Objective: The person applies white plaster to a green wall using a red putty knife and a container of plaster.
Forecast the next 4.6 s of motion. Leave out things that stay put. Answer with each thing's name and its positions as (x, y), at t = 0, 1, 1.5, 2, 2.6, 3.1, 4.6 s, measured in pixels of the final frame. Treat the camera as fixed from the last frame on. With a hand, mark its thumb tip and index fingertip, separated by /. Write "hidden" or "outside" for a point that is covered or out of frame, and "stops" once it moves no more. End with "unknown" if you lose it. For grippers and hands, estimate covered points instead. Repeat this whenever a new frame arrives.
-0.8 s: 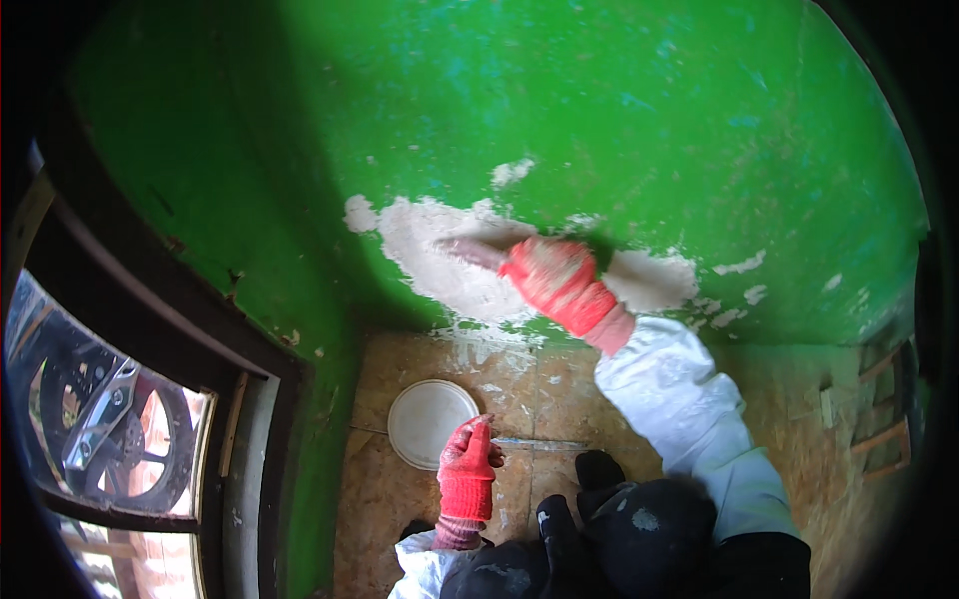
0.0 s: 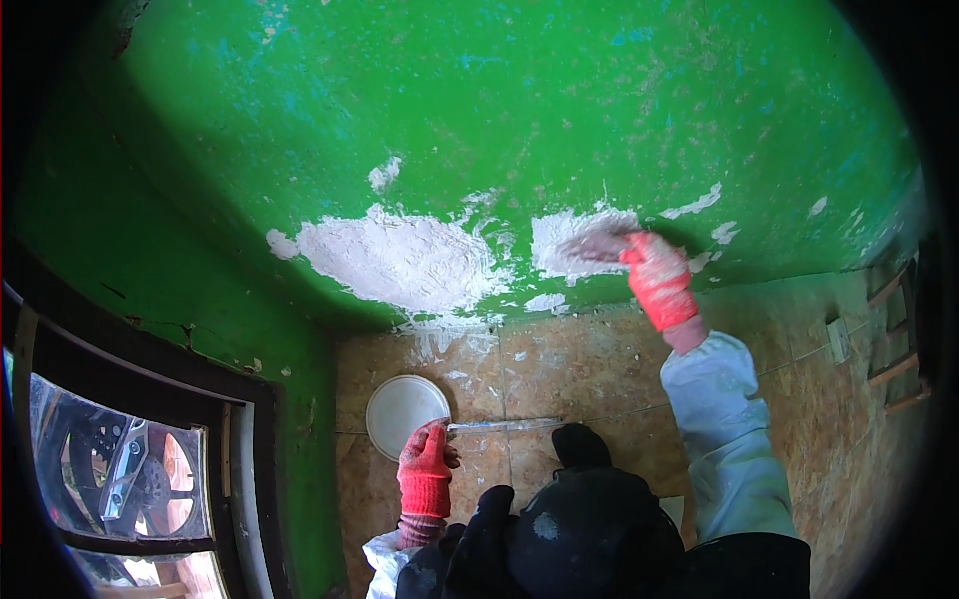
red putty knife: (596, 244) (533, 400) (468, 405) (464, 409) (461, 412) (499, 420) (556, 336)
grey plaster-covered scraper: (502, 425) (472, 425) (531, 422) (535, 420) (532, 422) (437, 427) (503, 427)
left hand: (438, 428)/(445, 424) (455, 457)/(458, 447) (471, 445)/(477, 439) (463, 445)/(468, 438) (461, 448)/(467, 441) (499, 454)/(497, 444) (459, 428)/(458, 420)
right hand: (628, 252)/(626, 243) (569, 375)/(564, 367) (603, 294)/(613, 265) (608, 285)/(615, 255) (605, 305)/(609, 280) (547, 406)/(546, 405) (582, 330)/(586, 324)

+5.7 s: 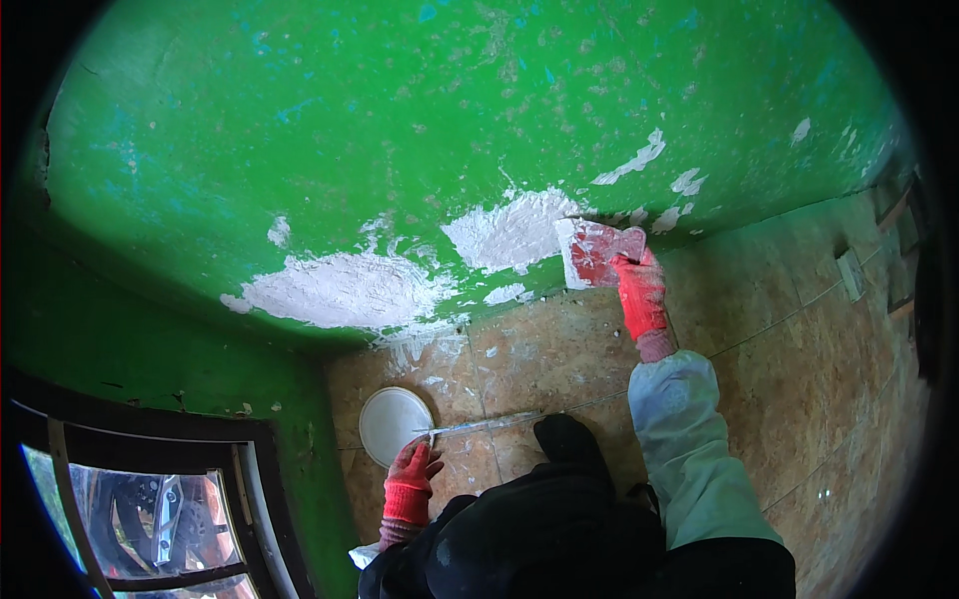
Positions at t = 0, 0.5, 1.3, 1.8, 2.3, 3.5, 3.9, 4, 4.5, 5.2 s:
red putty knife: (596, 252) (593, 267) (584, 354) (558, 297) (530, 243) (417, 406) (425, 389) (422, 379) (479, 368) (588, 342)
grey plaster-covered scraper: (479, 425) (477, 426) (552, 303) (529, 342) (478, 426) (471, 424) (472, 387) (447, 353) (390, 379) (619, 331)
round white plaster container: (396, 427) (396, 427) (396, 427) (396, 427) (396, 427) (396, 427) (395, 418) (390, 408) (444, 398) (556, 371)
left hand: (421, 445)/(426, 438) (423, 446)/(429, 439) (564, 348)/(558, 366) (529, 355)/(536, 367) (421, 442)/(434, 445) (418, 455)/(417, 462) (392, 442)/(401, 452) (403, 426)/(409, 437) (401, 422)/(404, 425) (518, 363)/(507, 320)
right hand: (616, 258)/(620, 250) (611, 273)/(615, 267) (631, 366)/(648, 327) (575, 363)/(557, 343) (562, 260)/(567, 251) (494, 415)/(486, 398) (472, 394)/(481, 395) (453, 384)/(464, 387) (419, 383)/(431, 391) (602, 392)/(605, 409)

